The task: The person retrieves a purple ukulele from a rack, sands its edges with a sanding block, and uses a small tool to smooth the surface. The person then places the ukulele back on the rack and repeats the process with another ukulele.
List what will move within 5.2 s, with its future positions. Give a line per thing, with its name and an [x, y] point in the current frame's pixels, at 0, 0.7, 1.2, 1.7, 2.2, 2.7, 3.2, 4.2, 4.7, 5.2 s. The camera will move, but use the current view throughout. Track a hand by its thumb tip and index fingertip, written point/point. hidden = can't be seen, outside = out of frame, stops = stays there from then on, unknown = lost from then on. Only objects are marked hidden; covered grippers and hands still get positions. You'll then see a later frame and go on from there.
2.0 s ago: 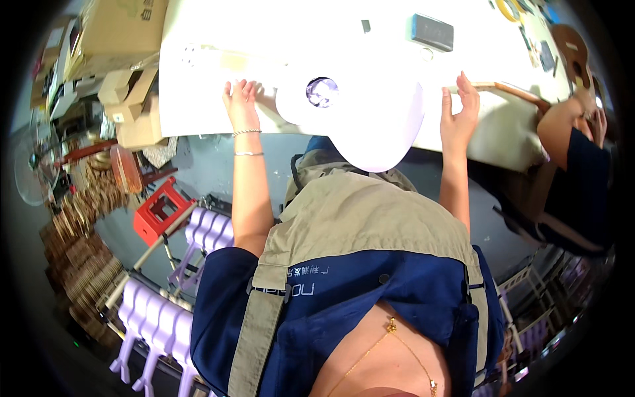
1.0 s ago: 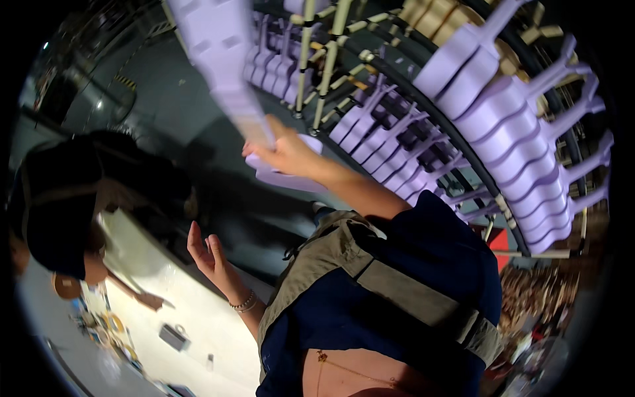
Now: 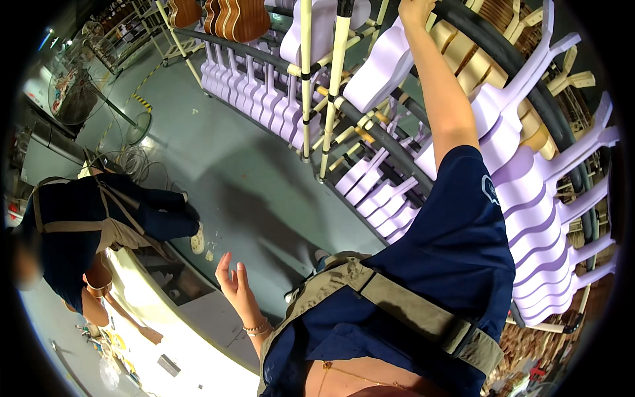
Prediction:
purple ukulele: [481, 107] [481, 107] [464, 123] [193, 248] [231, 360] [246, 362] [255, 380] [258, 377] [252, 384] [275, 389]
left hand: [239, 265]/[230, 256] [253, 265]/[246, 255] [255, 278]/[251, 269] [243, 295]/[216, 274] outside outside outside outside outside outside
right hand: outside [505, 42]/[540, 46] [517, 54]/[545, 46] [190, 313]/[136, 281] [179, 316]/[179, 307] [171, 320]/[190, 335] [163, 341]/[186, 356] [178, 344]/[199, 343] [201, 350]/[183, 350] [217, 376]/[193, 383]

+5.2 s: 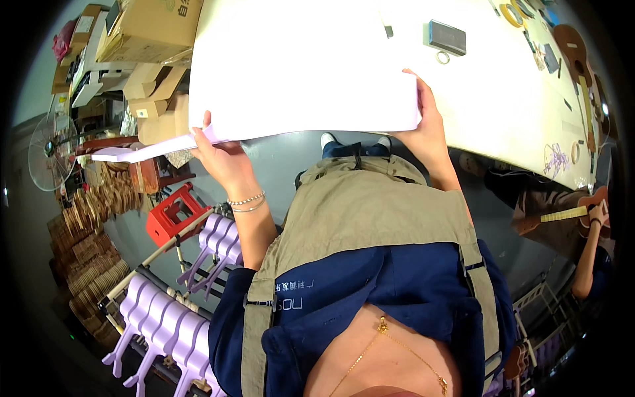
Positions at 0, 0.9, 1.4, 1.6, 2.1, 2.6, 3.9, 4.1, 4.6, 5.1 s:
purple ukulele: [293, 107] [285, 129] [308, 93] [312, 104] [338, 74] [361, 69] [336, 82] [341, 84] [347, 86] [369, 93]
left hand: [186, 137]/[206, 116] [230, 134]/[241, 122] [209, 110]/[212, 95] [215, 77]/[206, 67] [279, 29]/[254, 9] [368, 24]/outside [236, 73]/[254, 67] [237, 72]/[256, 66] [264, 64]/[282, 46] [336, 76]/[350, 53]
right hand: [377, 127]/[406, 72] [360, 168]/[371, 73] [453, 126]/[423, 74] [401, 120]/[425, 77] [414, 115]/[454, 77] [419, 119]/[466, 88] [451, 119]/[427, 103] [455, 123]/[430, 103] [450, 140]/[444, 121] [464, 158]/[460, 140]

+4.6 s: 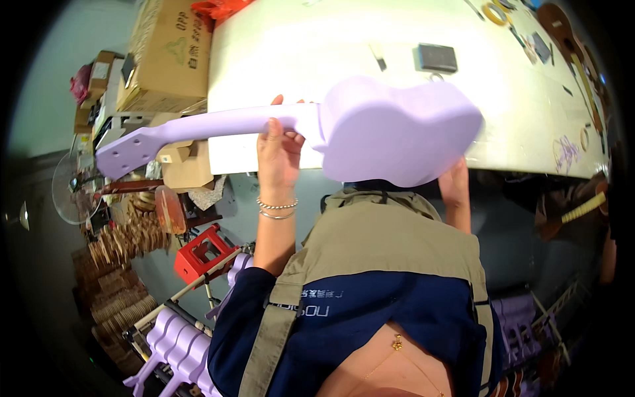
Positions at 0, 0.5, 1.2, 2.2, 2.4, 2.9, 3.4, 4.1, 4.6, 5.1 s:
purple ukulele: [347, 127] [369, 130] [388, 120] [226, 145] [230, 138] [359, 82] [379, 77] [360, 68] [366, 90] [401, 63]
purple masking tape strip: hidden hidden hidden hidden hidden hidden outside outside outside [313, 153]
left hand: [269, 118]/[284, 98] [327, 125]/[339, 100] [284, 106]/[298, 72] [198, 94]/[190, 93] [207, 92]/[193, 87] [350, 22]/outside outside outside outside [291, 211]/[274, 206]
right hand: [455, 162]/[448, 143] [472, 176]/[467, 159] [487, 148]/[469, 134] [451, 123]/[411, 125] [447, 121]/[409, 121] [330, 90]/[328, 31] [342, 54]/[354, 12] [317, 67]/[316, 20] [321, 63]/[335, 14] outside

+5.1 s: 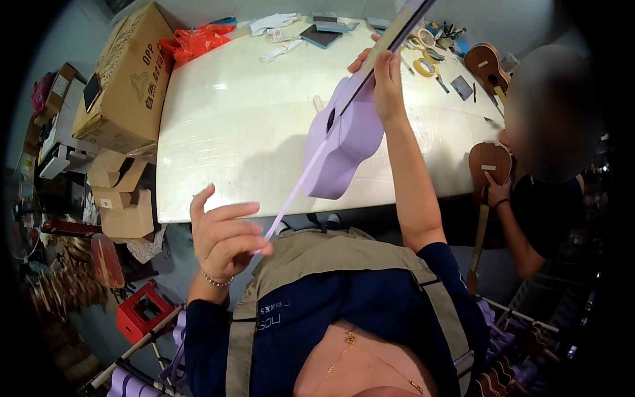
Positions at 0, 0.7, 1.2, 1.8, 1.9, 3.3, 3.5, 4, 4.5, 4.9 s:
purple ukulele: [352, 119] [357, 133] [361, 129] [335, 137] [334, 144] [333, 189] stops
purple masking tape strip: [296, 191] [251, 148] [112, 146] [166, 277] [161, 274] hidden hidden hidden hidden hidden
small scraper blade: [319, 103] [319, 103] [319, 103] [319, 103] [319, 103] [306, 117] [310, 120] [310, 120] [330, 164] [329, 165]
left hand: [278, 241]/[262, 239] [161, 179]/[169, 177] [47, 270]/[50, 267] [192, 248]/[190, 247] [193, 236]/[191, 235] [309, 161]/[293, 166] [316, 163]/[300, 165] [314, 161]/[303, 165] stops
right hand: [379, 50]/[372, 40] [387, 81]/[371, 61] [401, 107]/[382, 93] [326, 88]/[339, 51] [320, 98]/[326, 62] [316, 128]/[325, 119] [320, 117]/[323, 115] [314, 123]/[311, 119] [338, 160]/[332, 160] [338, 160]/[330, 160]

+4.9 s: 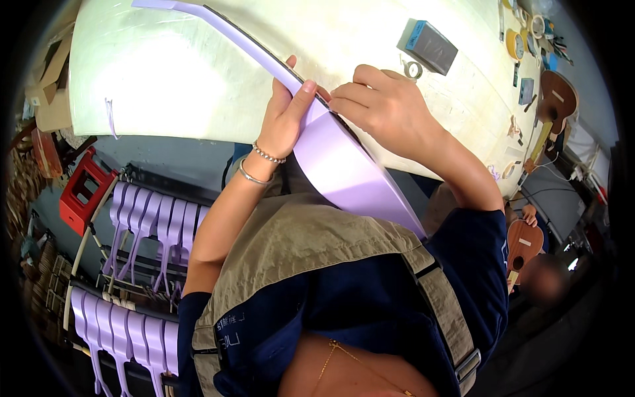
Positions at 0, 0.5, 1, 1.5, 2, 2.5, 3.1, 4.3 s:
small scraper blade: [334, 109] [332, 109] [333, 109] [336, 115] [411, 100] [402, 72] [316, 43] [374, 101]
left hand: [311, 80]/[293, 64] [311, 81]/[293, 63] [311, 80]/[292, 62] [307, 82]/[291, 64] [192, 169]/[196, 170] [218, 136]/[216, 122] [314, 98]/[308, 67] [286, 85]/[292, 61]
right hand: [352, 107]/[341, 101] [347, 104]/[346, 103] [350, 104]/[347, 102] [358, 117]/[351, 113] [412, 84]/[398, 55] [387, 78]/[372, 75] [296, 57]/[289, 51] [357, 102]/[352, 96]

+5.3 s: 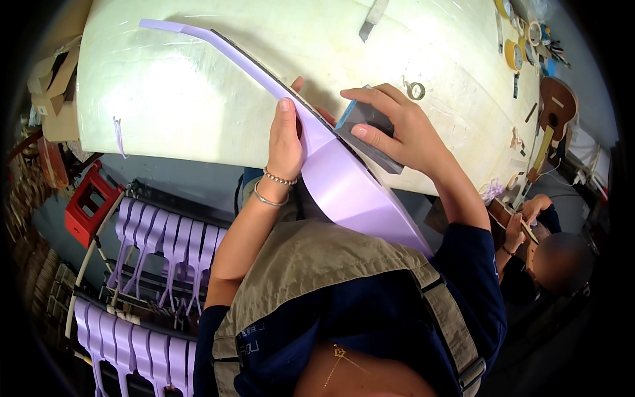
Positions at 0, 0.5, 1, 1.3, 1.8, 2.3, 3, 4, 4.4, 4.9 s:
purple ukulele: [327, 161] [328, 160] [326, 146] [329, 149] [329, 151] [331, 151] [316, 80] [260, 37] [254, 27] [243, 4]
gray and blue sanding block: [369, 134] [328, 101] [268, 51] [268, 47] [298, 67] [338, 106] [514, 67] [387, 130] [384, 126] [322, 42]
right hand: [357, 129]/[351, 97] [319, 95]/[321, 69] [231, 28]/[251, 13] [229, 28]/[255, 13] [268, 59]/[283, 38] [312, 89]/[316, 66] [535, 50]/[513, 34] [380, 120]/[379, 98] [370, 117]/[374, 96] [303, 36]/[312, 20]

